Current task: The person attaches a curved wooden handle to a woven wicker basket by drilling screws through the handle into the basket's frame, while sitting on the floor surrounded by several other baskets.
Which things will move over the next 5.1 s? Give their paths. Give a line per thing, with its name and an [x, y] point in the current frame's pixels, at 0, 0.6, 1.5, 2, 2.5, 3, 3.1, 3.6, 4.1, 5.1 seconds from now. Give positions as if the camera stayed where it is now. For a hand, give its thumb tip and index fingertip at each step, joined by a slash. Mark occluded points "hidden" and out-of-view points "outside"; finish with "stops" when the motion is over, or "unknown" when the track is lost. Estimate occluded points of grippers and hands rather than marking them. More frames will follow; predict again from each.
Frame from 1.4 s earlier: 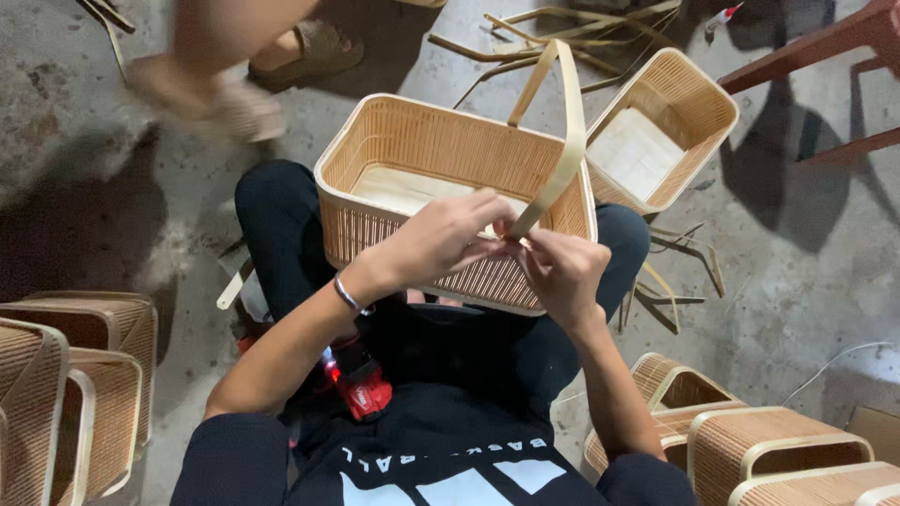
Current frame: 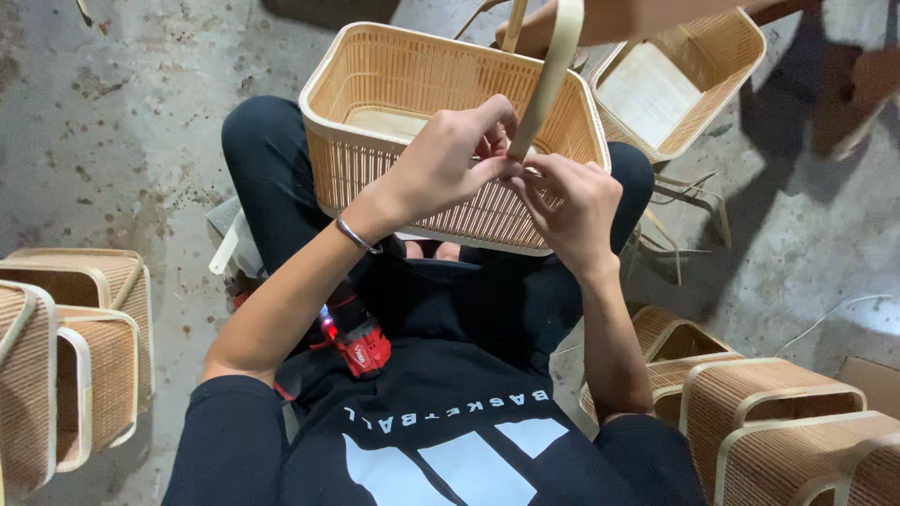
woven bamboo basket: [450, 141] [434, 145] [454, 136] [454, 131] [445, 141] [430, 140] [428, 136] [454, 136] [460, 126] [464, 123]
curved wooden handle: [565, 21] [566, 63] [561, 155] [580, 152] [575, 156] [583, 97] [597, 82] [610, 3] [629, 3] [599, 50]
red and black cordless drill: [354, 335] [354, 335] [354, 335] [354, 335] [354, 335] [354, 335] [354, 335] [354, 335] [354, 335] [462, 370]
small screw: hidden hidden hidden hidden hidden hidden hidden [319, 253] [315, 238] [485, 220]
left hand: [517, 165]/[511, 130] [198, 248]/[214, 266] [279, 236]/[283, 240] [261, 242]/[261, 241] [150, 290]/[162, 285] [285, 253]/[273, 236] [289, 246]/[279, 233] [313, 244]/[308, 229] [322, 355]/[349, 283] [496, 389]/[467, 310]
right hand: [508, 180]/[521, 161] [503, 175]/[515, 171] [569, 154]/[573, 148] [562, 155]/[566, 149] [547, 166]/[550, 160] [531, 177]/[534, 171] [524, 181]/[530, 176] [524, 183]/[542, 173] [531, 181]/[546, 169] [522, 179]/[543, 168]

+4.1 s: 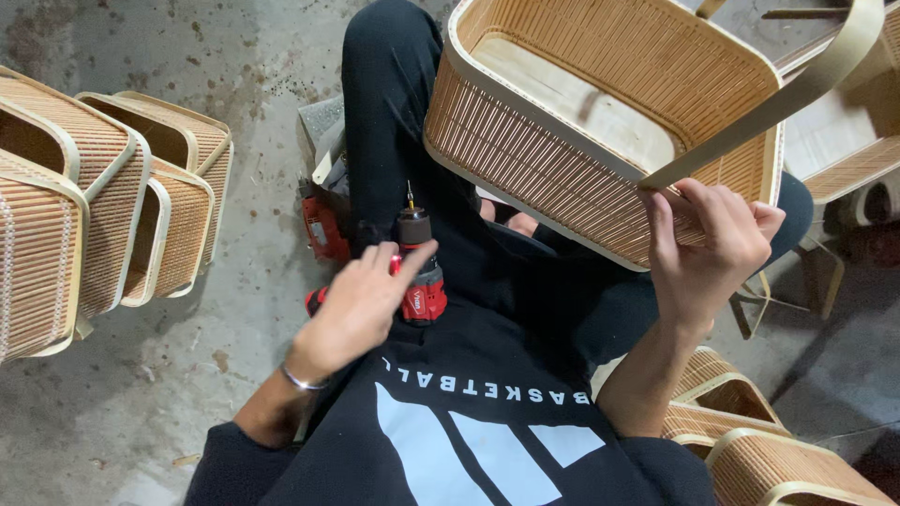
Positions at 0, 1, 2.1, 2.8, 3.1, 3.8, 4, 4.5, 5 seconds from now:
curved wooden handle: [851, 42] [802, 81] [773, 107] [776, 109] [782, 107] [786, 107] [784, 107] [787, 104] [810, 90]
red and black cordless drill: [419, 278] [513, 356] [569, 335] [558, 333] [557, 326] [558, 325] [560, 324] [562, 318] [489, 313]
small screw: [409, 186] [604, 220] [648, 195] [648, 195] [656, 189] [650, 186] [650, 185] [663, 177] [663, 177]
left hand: [379, 298]/[428, 239] [546, 388]/[555, 304] [585, 366]/[596, 259] [582, 353]/[586, 261] [578, 352]/[588, 266] [589, 355]/[590, 265] [587, 359]/[582, 252] [580, 353]/[580, 252] [484, 336]/[493, 266]
right hand: [651, 198]/[673, 190] [642, 193]/[672, 188] [633, 198]/[663, 194] [629, 200]/[659, 196] [633, 203]/[659, 198] [630, 203]/[658, 199] [628, 204]/[656, 200] [626, 203]/[657, 199] [646, 199]/[674, 197]

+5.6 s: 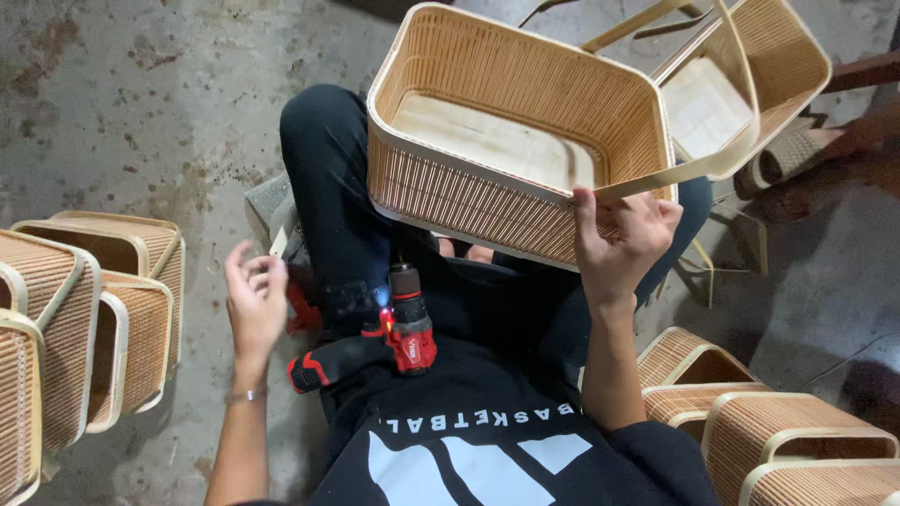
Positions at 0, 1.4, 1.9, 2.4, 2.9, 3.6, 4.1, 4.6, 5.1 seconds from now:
woven bamboo basket: [517, 141] [507, 155] [527, 161] [523, 165] [505, 161] [488, 156] [489, 151] [485, 152] [505, 149]
curved wooden handle: [745, 98] [681, 38] stops
curved wooden handle: [280, 242] hidden [541, 13] [549, 31] [547, 28] [533, 31] [524, 30] [527, 30] [505, 76]
right hand: [578, 188]/[594, 199] [454, 194]/[489, 167] [478, 193]/[507, 164] [490, 154]/[484, 144] [488, 144]/[488, 145] [483, 136]/[479, 141] [477, 138]/[482, 146] [480, 132]/[480, 134] [478, 118]/[486, 126]

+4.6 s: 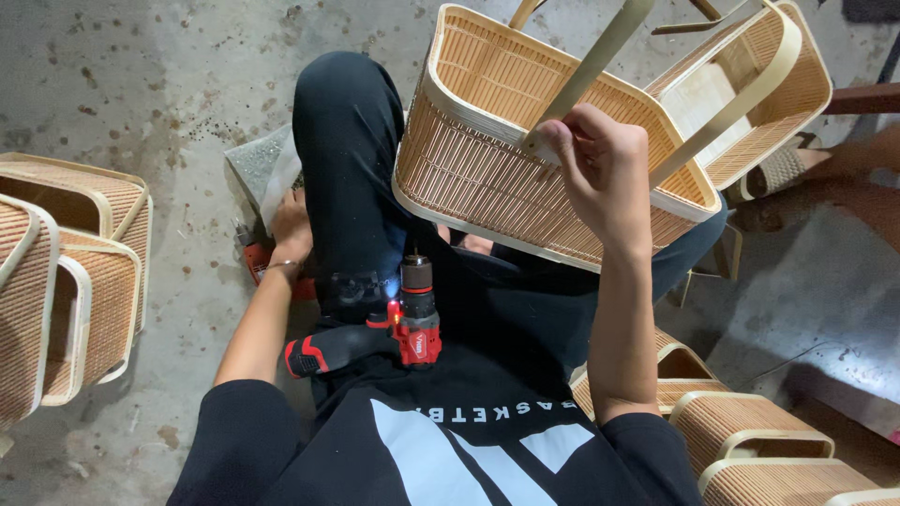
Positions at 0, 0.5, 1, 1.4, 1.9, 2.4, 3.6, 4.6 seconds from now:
woven bamboo basket: [548, 143] [574, 144] [592, 154] [597, 160] [598, 157] [604, 161] [611, 167] [606, 168]
curved wooden handle: [626, 21] [592, 66] [580, 85] [577, 88] [566, 94] [582, 91] [657, 122] [675, 131]
red and black cordless drill: [413, 323] [413, 323] [413, 323] [413, 323] [413, 323] [426, 318] [486, 342] [491, 342]
small screw: hidden hidden [426, 217] [425, 217] [432, 221] [419, 225] [537, 207] [542, 211]
left hand: [308, 195]/[305, 193] [310, 224]/[314, 215] [426, 218]/[419, 211] [431, 218]/[421, 210] [392, 313]/[423, 269] [402, 335]/[435, 297] [504, 371]/[487, 294] [512, 370]/[490, 289]
right hand: [548, 121]/[545, 124] [554, 107]/[556, 116] [566, 112]/[567, 120] [564, 116]/[568, 121] [565, 110]/[569, 118] [574, 113]/[575, 121] [551, 194]/[555, 190] [556, 199]/[561, 195]

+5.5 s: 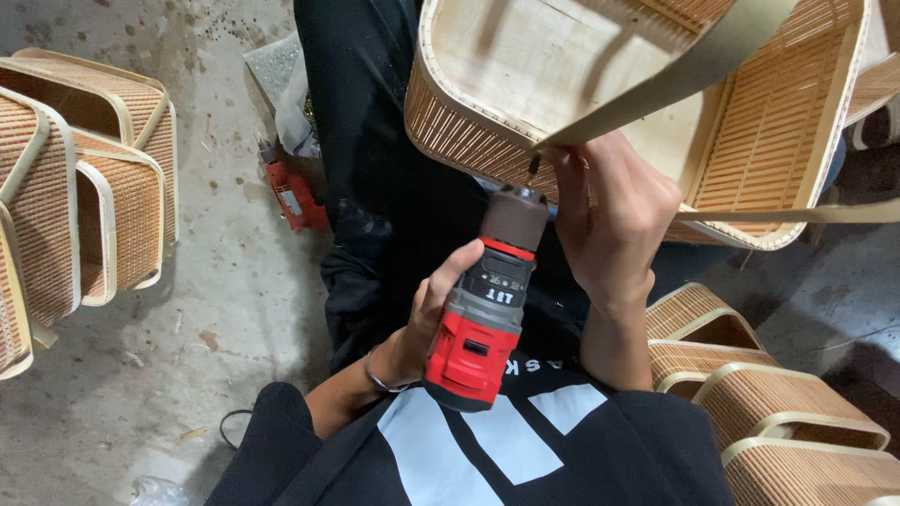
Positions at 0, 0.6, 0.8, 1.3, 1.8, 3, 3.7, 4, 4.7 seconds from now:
woven bamboo basket: [633, 98] [631, 94] [624, 93] [614, 93] [624, 78] [686, 99] [673, 99] [700, 113] [698, 154]
curved wooden handle: [844, 215] [844, 215] [844, 215] [844, 215] [844, 215] outside [479, 7] [491, 9] [460, 54]
curved wooden handle: [731, 39] [717, 35] [703, 37] outside outside hidden hidden hidden hidden
red and black cordless drill: [481, 309] [470, 304] [473, 300] [423, 281] [381, 272] stops
small screw: [537, 153] [536, 153] [533, 149] [563, 126] [563, 126] hidden hidden hidden hidden
left hand: [511, 337]/[477, 258] [452, 242]/[528, 273] [459, 255]/[518, 269] [410, 304]/[422, 242] [439, 125]/[450, 70] [470, 39]/[502, 23] [541, 249]/[566, 176] [520, 244]/[556, 214] [453, 243]/[461, 241]
right hand: [557, 141]/[564, 135] [552, 142]/[562, 136] [552, 141]/[559, 135] [553, 128]/[560, 107] outside [775, 214]/[763, 201] [766, 195]/[770, 172] [792, 217]/[801, 190] [835, 239]/[882, 187]

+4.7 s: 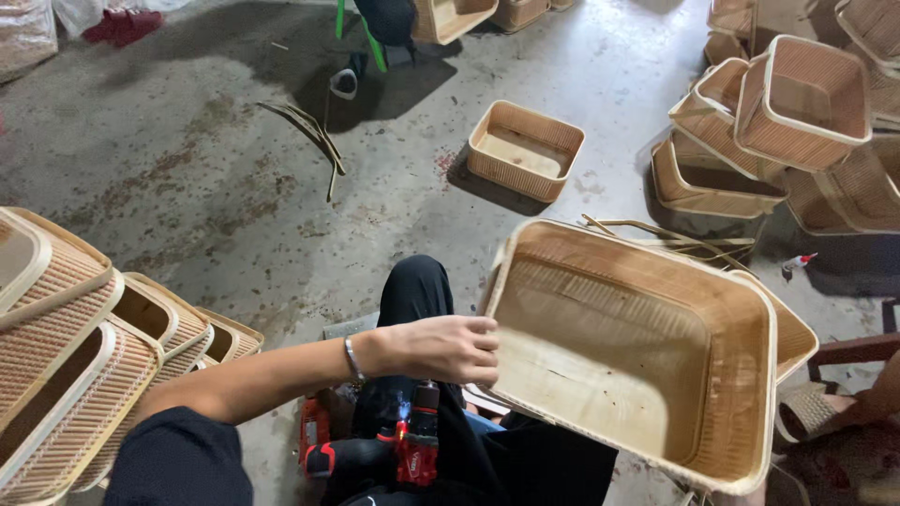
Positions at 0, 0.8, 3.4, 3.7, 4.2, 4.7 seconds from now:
woven bamboo basket: [630, 351] outside hidden hidden hidden hidden
curved wooden handle: [492, 281] [79, 164] hidden hidden hidden hidden
woven bamboo basket: hidden hidden outside [760, 392] [594, 250] [550, 254]
left hand: [477, 374]/[482, 371] outside [434, 282]/[443, 261] [431, 293]/[440, 292] [364, 249]/[360, 229] [357, 310]/[355, 308]
right hand: [762, 439]/[788, 408] [594, 313]/[599, 300] outside [768, 482]/[849, 492] [588, 306]/[625, 279] [544, 301]/[572, 270]

